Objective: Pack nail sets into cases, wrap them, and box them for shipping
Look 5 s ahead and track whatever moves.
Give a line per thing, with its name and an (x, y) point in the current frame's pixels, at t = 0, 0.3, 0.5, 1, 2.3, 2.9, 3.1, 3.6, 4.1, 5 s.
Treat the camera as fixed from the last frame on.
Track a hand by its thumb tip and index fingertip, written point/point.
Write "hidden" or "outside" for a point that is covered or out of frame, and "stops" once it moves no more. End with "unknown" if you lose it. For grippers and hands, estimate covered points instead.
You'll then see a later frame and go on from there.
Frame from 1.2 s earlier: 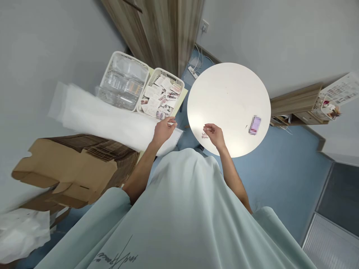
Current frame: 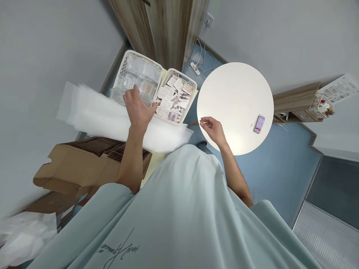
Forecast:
card of pink press-on nails: (215, 133) (215, 133) (215, 133) (215, 133) (215, 133) (215, 133) (215, 133) (212, 134) (219, 133) (239, 141)
clear hinged plastic case: hidden (192, 115) (217, 127) (248, 133) (245, 140) (230, 139) (219, 138) (207, 141) (217, 138) (236, 135)
left hand: (155, 105)/(141, 85) (192, 121)/(186, 97) (216, 134)/(212, 109) (253, 142)/(245, 119) (242, 151)/(241, 135) (231, 143)/(227, 132) (219, 141)/(215, 132) (209, 144)/(202, 136) (218, 141)/(213, 133) (235, 137)/(231, 130)
right hand: (199, 122)/(199, 120) (206, 129)/(206, 119) (220, 139)/(221, 127) (253, 145)/(250, 135) (255, 140)/(247, 138) (241, 133)/(231, 134) (224, 129)/(222, 127) (215, 137)/(215, 131) (224, 134)/(223, 132) (244, 141)/(242, 139)

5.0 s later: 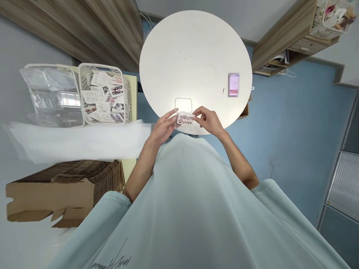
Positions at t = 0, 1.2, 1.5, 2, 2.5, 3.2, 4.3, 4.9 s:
card of pink press-on nails: (186, 120) (178, 124) (177, 128) (176, 126) (177, 123) (177, 122) (171, 118) (171, 117)
clear hinged plastic case: (183, 114) (181, 115) (181, 119) (179, 121) (179, 121) (179, 121) (172, 118) (172, 117)
left hand: (178, 117)/(179, 109) (175, 118)/(176, 109) (174, 121)/(177, 113) (173, 118)/(176, 114) (173, 117)/(175, 110) (173, 126)/(169, 115) (169, 122)/(168, 117) (163, 125)/(163, 119)
right hand: (191, 117)/(193, 116) (188, 106)/(190, 108) (184, 98)/(190, 106) (186, 109)/(189, 111) (184, 130)/(191, 124) (181, 129)/(187, 126) (176, 122)/(177, 122) (175, 122)/(175, 120)

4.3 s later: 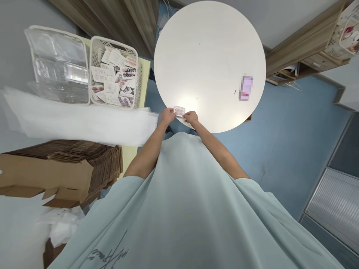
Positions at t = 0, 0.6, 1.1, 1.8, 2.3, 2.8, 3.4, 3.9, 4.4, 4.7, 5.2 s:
white foam wrapping sheet: hidden hidden hidden (65, 119) (65, 117) (86, 113) (162, 96) (198, 100) (198, 101) (203, 99) (202, 100)
left hand: (176, 115)/(175, 110) (170, 117)/(170, 111) (126, 129)/(113, 122) (121, 124)/(117, 123) (114, 127)/(120, 125) (115, 128)/(120, 127) (160, 109)/(144, 100) (189, 107)/(186, 103) (183, 108)/(181, 103) (178, 117)/(180, 106) (178, 116)/(179, 106)
right hand: (183, 116)/(184, 116) (183, 115)/(183, 114) (144, 121)/(146, 121) (129, 125)/(130, 125) (126, 123)/(127, 123) (104, 115)/(122, 113) (188, 90)/(192, 99) (215, 104)/(214, 110) (213, 114)/(213, 117) (214, 111)/(215, 116) (217, 115)/(216, 115)

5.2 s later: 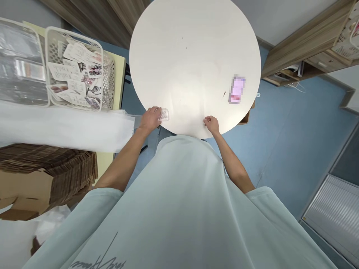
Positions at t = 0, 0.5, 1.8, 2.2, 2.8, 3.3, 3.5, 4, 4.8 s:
clear hinged plastic case: (164, 115) (184, 116) (183, 115) (183, 115) (183, 115) hidden hidden hidden hidden
white foam wrapping sheet: (187, 103) (190, 103) (182, 98) stops
left hand: (160, 120)/(162, 109) (180, 122)/(183, 112) (176, 116)/(176, 115) (177, 117)/(178, 116) (176, 117)/(178, 116) (175, 117)/(176, 116) (177, 116)/(182, 113) (189, 128)/(186, 115) (183, 124)/(186, 116)
right hand: (204, 120)/(204, 120) (206, 119)/(206, 121) (180, 123)/(178, 124) (185, 119)/(184, 120) (189, 117)/(189, 115) (188, 117)/(189, 116) (187, 117)/(189, 116) (187, 117)/(191, 115) (192, 116)/(186, 112)

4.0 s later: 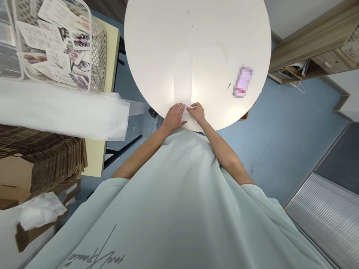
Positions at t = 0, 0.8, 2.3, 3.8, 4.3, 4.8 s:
white foam wrapping sheet: (183, 88) (183, 88) (180, 79) (183, 92) (184, 94) (184, 109)
left hand: (189, 120)/(186, 105) (182, 114)/(186, 107) (182, 90)/(178, 82) (180, 101)/(175, 95) (183, 103)/(185, 95) (179, 122)/(184, 111)
right hand: (187, 108)/(191, 106) (193, 107)/(186, 102) (181, 89)/(179, 88) (189, 99)/(191, 94) (187, 106)/(184, 96) (188, 121)/(185, 112)

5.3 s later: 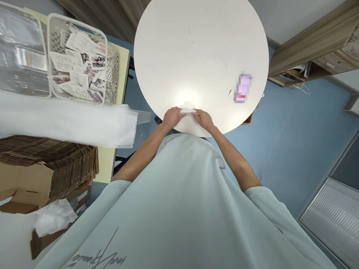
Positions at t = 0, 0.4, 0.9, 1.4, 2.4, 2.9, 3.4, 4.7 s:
white foam wrapping sheet: (188, 111) (187, 107) (185, 111) (171, 105) (156, 100) stops
flat brown cardboard box blank: (21, 188) (21, 188) (21, 188) (21, 188) (21, 188) (21, 188) (21, 188) outside
left hand: (184, 114)/(184, 114) (183, 108)/(181, 109) (182, 110)/(177, 104) (168, 110)/(166, 105) (149, 122)/(147, 114) (126, 141)/(126, 136) (50, 178)/(48, 172) (7, 194)/(22, 185)
right hand: (192, 112)/(192, 112) (193, 106)/(193, 102) (188, 114)/(190, 115) (174, 110)/(177, 110) (169, 114)/(171, 114) (155, 126)/(157, 125) (102, 158)/(107, 151) (85, 167)/(78, 162)

